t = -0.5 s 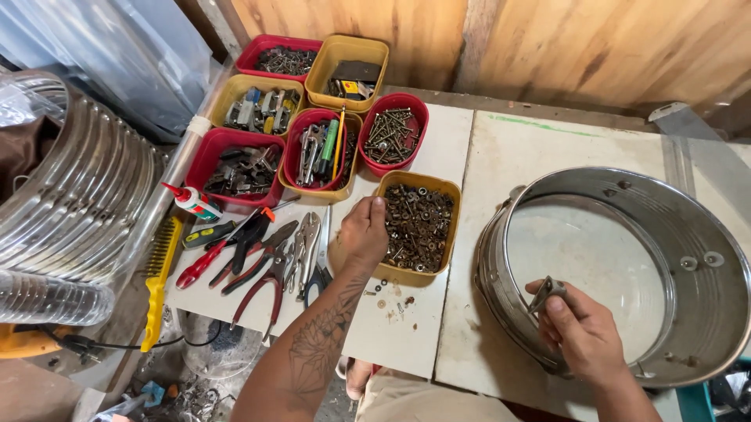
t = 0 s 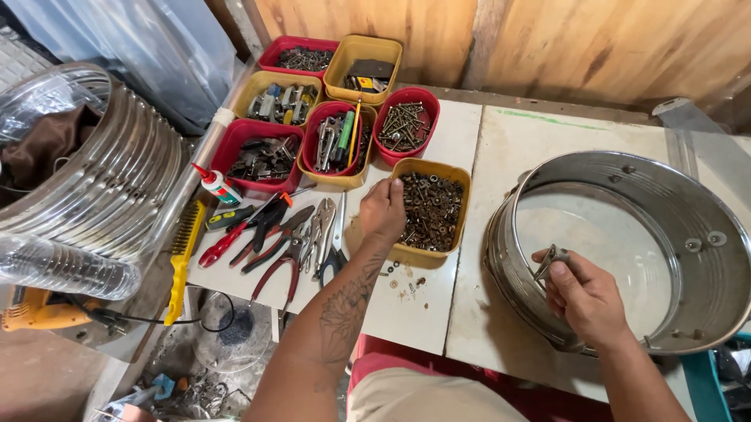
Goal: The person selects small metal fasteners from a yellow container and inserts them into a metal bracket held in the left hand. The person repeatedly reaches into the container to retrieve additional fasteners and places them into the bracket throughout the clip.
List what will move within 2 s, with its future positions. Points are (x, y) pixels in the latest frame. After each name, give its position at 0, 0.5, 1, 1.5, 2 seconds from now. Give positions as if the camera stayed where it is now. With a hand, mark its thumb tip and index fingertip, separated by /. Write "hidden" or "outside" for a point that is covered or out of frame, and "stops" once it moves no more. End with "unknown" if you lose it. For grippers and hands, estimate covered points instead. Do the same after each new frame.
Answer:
left hand: (396, 181)/(402, 195) (404, 196)/(398, 174) (405, 287)/(400, 273) (405, 280)/(391, 262) (409, 278)/(391, 260)
right hand: (555, 266)/(535, 260) (556, 268)/(536, 261) (556, 268)/(535, 261) (554, 271)/(531, 264) (551, 280)/(532, 275)

